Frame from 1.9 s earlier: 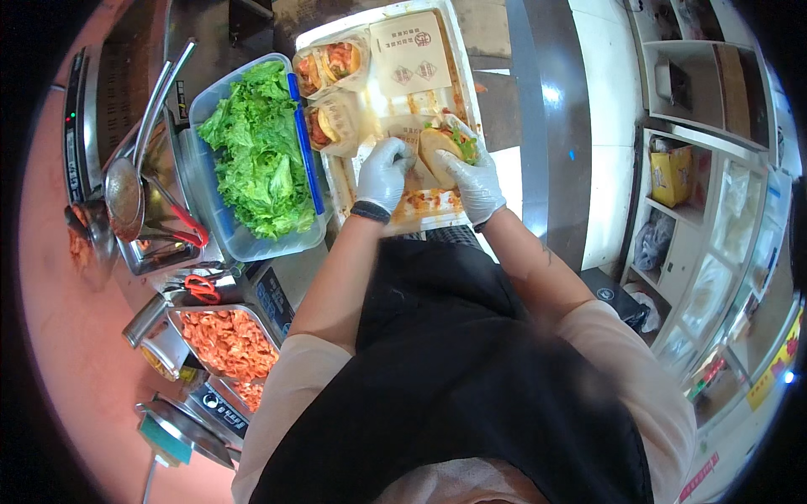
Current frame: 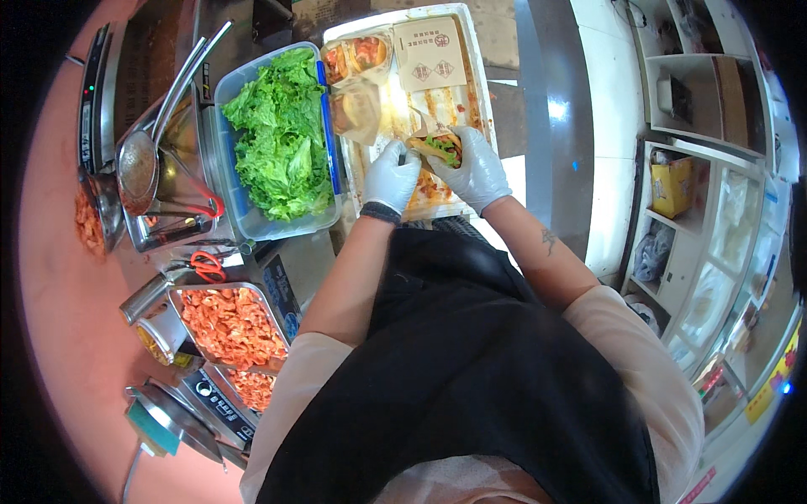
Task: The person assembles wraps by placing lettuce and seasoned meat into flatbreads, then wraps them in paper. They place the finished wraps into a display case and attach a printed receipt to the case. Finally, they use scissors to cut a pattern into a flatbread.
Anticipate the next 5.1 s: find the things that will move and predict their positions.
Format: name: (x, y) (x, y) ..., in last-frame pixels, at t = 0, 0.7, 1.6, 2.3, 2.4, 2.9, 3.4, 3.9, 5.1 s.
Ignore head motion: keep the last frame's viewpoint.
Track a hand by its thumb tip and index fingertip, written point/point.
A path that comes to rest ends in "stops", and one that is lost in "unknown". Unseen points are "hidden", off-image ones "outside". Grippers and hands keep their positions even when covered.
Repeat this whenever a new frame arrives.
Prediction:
flatbread stuffed with meat and lettuce: (439, 149) (408, 117) (356, 119) (356, 119) (356, 119) (356, 119) hidden hidden hidden
brown paper sleeve: (426, 131) (397, 125) (366, 129) (366, 129) (366, 129) hidden hidden hidden hidden
round yellow flatbread: hidden hidden hidden (344, 448) (344, 448) (344, 448) (337, 432) (292, 456) (254, 438)
left hand: (414, 154)/(408, 159) (396, 139)/(397, 151) (302, 214)/(311, 213) (339, 299)/(347, 289) (322, 336)/(328, 324) (311, 407)/(311, 401) (342, 418)/(330, 430) (295, 448)/(291, 437) (265, 430)/(258, 419)
right hand: (432, 158)/(450, 135) (405, 126)/(425, 97) (446, 128)/(451, 110) (432, 176)/(430, 178) (425, 168)/(424, 169) (222, 304)/(210, 306) (247, 345)/(241, 351) (304, 438)/(289, 433) (248, 410)/(253, 407)

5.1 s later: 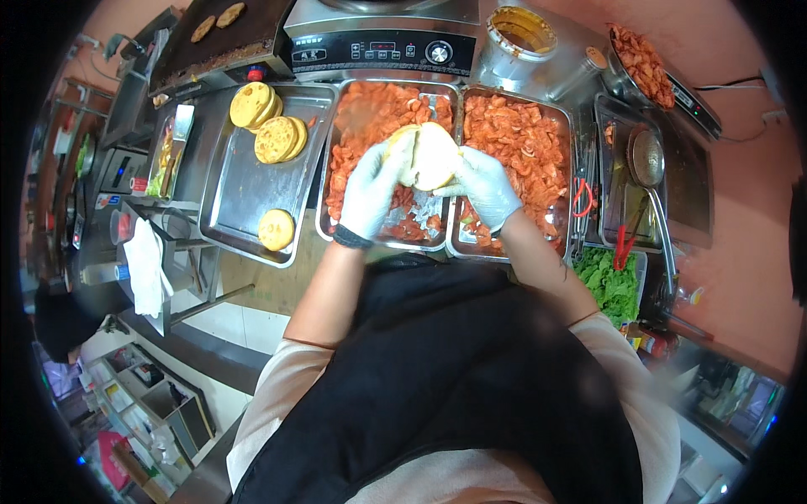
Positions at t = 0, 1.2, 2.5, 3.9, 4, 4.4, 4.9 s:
round yellow flatbread: (422, 156) (470, 129) (477, 81) (439, 153) (450, 156) (499, 164) (543, 178)
orange-handled sauce brush: hidden (541, 49) (520, 90) hidden hidden hidden hidden
green lettuce leaf: hidden hidden hidden hidden hidden (622, 290) (589, 192)
left hand: (395, 158)/(395, 139) (428, 106)/(470, 111) (430, 64)/(474, 65) (426, 137)/(443, 134) (439, 144)/(453, 144) (473, 133)/(493, 140) (508, 148)/(543, 158)
right hand: (448, 159)/(435, 158) (534, 76)/(540, 51) (533, 96)/(531, 80) (630, 290)/(632, 288) (606, 293)/(615, 288) (621, 297)/(627, 293) (598, 200)/(604, 183)

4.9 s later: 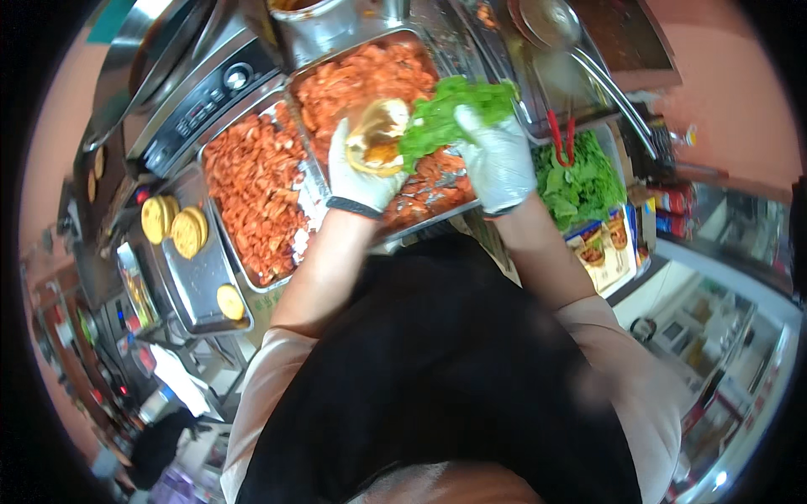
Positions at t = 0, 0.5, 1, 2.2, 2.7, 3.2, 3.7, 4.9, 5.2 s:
round yellow flatbread: (378, 137) (338, 160) (301, 179) (299, 216) (318, 195) (321, 183) (318, 172) (324, 185) (331, 179)
green lettuce leaf: (451, 113) (331, 167) (299, 179) (296, 216) (319, 190) hidden hidden (352, 186) (362, 183)
handful of seasoned meat: hidden hidden hidden (382, 204) (350, 133) (315, 189) (325, 188) (324, 188) (330, 179)
left hand: (342, 121)/(386, 104) (300, 143)/(340, 121) (265, 177)/(298, 148) (259, 213)/(290, 183) (277, 193)/(304, 165) (288, 183)/(310, 155) (299, 175)/(319, 154) (300, 171)/(318, 143) (287, 171)/(318, 140)
right hand: (466, 117)/(467, 90) (355, 200)/(341, 163) (429, 174)/(430, 138) (396, 203)/(379, 189) (331, 153)/(330, 124) (319, 202)/(302, 169) (318, 196)/(301, 177) (316, 164)/(304, 123) (303, 145)/(295, 143)

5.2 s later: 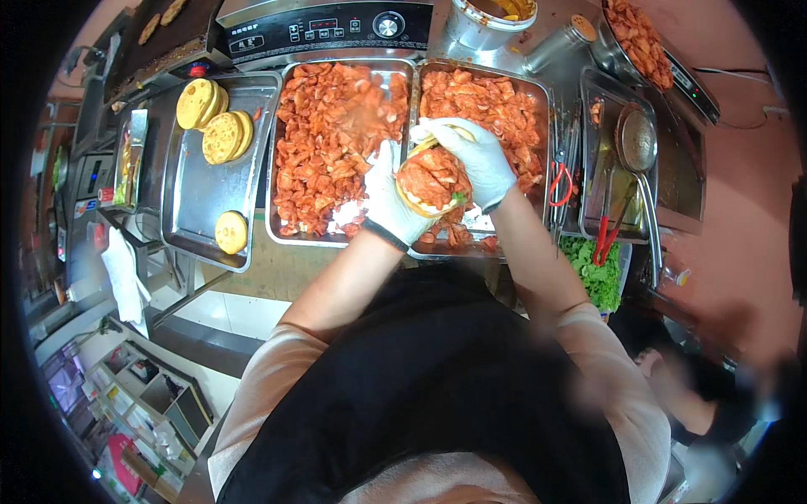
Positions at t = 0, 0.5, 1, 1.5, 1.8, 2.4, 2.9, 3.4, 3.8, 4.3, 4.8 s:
round yellow flatbread: (432, 178) (435, 178) (458, 186) (527, 332) (556, 370) (536, 392) (529, 399) (520, 374) (519, 368) stops
handful of seasoned meat: (431, 178) (429, 188) (495, 276) (538, 341) (555, 368) (537, 397) (531, 388) (524, 379) (523, 373) (524, 372) (524, 366)
brown paper sleeve: hidden hidden hidden (581, 359) (581, 359) (583, 354) (538, 371) (518, 350) (526, 364) (540, 372) (538, 366)
left hand: (391, 144)/(433, 134) (403, 137)/(422, 139) (432, 149)/(451, 151) (535, 265)/(541, 280) (572, 327)/(560, 351) (571, 355)/(576, 353) (536, 363)/(537, 363) (510, 345)/(514, 346) (518, 355)/(524, 355) (527, 367)/(532, 357) (513, 364)/(512, 354)
right hand: (434, 134)/(420, 125) (422, 171)/(423, 145) (436, 182)/(440, 160) (493, 333)/(542, 295) (534, 365)/(569, 350) (545, 399)/(550, 393) (545, 416)/(548, 405) (532, 381)/(531, 374) (529, 372)/(534, 374) (531, 372)/(542, 379) (532, 367)/(544, 376)

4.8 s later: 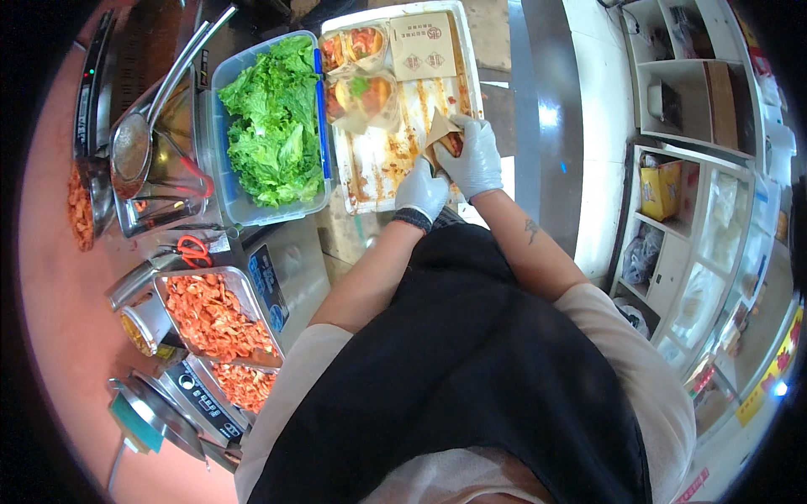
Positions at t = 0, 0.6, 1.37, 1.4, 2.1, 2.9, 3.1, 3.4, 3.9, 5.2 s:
round yellow flatbread: (448, 145) (407, 89) (409, 96) (410, 95) (400, 80) hidden hidden hidden (397, 114) (397, 114)
handful of seasoned meat: (451, 144) (401, 88) (397, 101) (399, 100) hidden hidden hidden hidden (397, 114) (397, 114)
brown paper sleeve: (440, 131) (403, 104) (409, 111) (410, 110) (417, 87) hidden hidden hidden (413, 123) (413, 123)
round yellow flatbread: (336, 431) (336, 431) (336, 431) (336, 431) (336, 431) (305, 452) (283, 459) (268, 449) (250, 424) (195, 384)
left hand: (442, 171)/(431, 167) (372, 183)/(373, 182) (293, 302)/(298, 296) (291, 307)/(296, 301) (282, 409)/(279, 408) (313, 440)/(299, 442) (289, 450)/(273, 442) (274, 441)/(257, 427) (269, 421)/(249, 410) (196, 383)/(186, 365)
right hand: (439, 146)/(457, 119) (398, 95)/(417, 77) (413, 104)/(433, 76) (413, 102)/(433, 76) (397, 49)/(403, 30) (258, 410)/(240, 411) (299, 443)/(275, 439) (278, 431)/(262, 427) (246, 397)/(235, 390) (143, 324)/(140, 324)

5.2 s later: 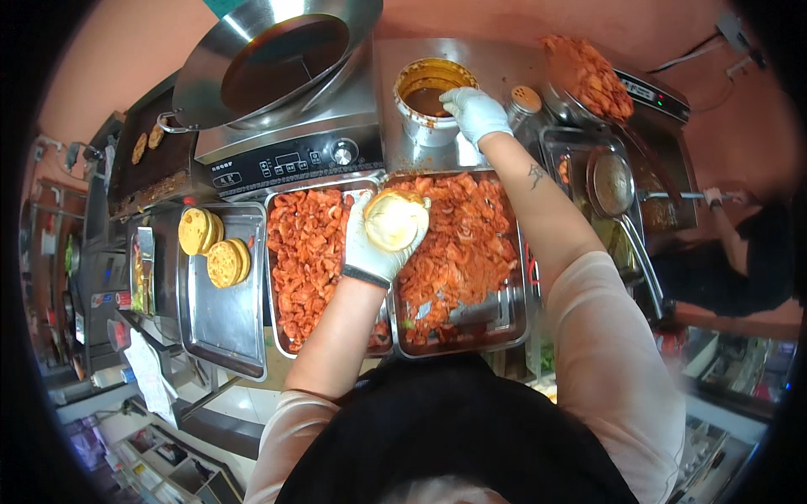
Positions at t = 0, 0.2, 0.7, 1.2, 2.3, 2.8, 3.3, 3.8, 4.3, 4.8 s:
orange-handled sauce brush: (449, 101) (442, 97) (478, 131) (425, 208) hidden hidden hidden hidden hidden hidden
round yellow flatbread: (393, 220) (403, 193) (396, 162) (402, 192) (350, 260) (396, 281) (424, 297) (456, 319) (425, 314) (339, 316)
green lettuce leaf: hidden hidden hidden hidden hidden (570, 326) (612, 344) (472, 307) (420, 306) (338, 308)
left hand: (365, 192)/(399, 186) (375, 172)/(406, 163) (367, 151)/(392, 137) (370, 169)/(403, 160) (325, 235)/(348, 227) (377, 250)/(401, 250) (406, 256)/(435, 262) (451, 273)/(484, 274) (402, 271)/(441, 278) (311, 287)/(344, 280)
right hand: (452, 110)/(447, 99) (446, 93)/(444, 91) (499, 141)/(499, 122) (448, 216)/(446, 199) (568, 244)/(572, 229) (565, 327)/(580, 322) (611, 357)/(614, 351) (493, 306)/(501, 301) (424, 338)/(425, 309) (422, 330)/(425, 301)

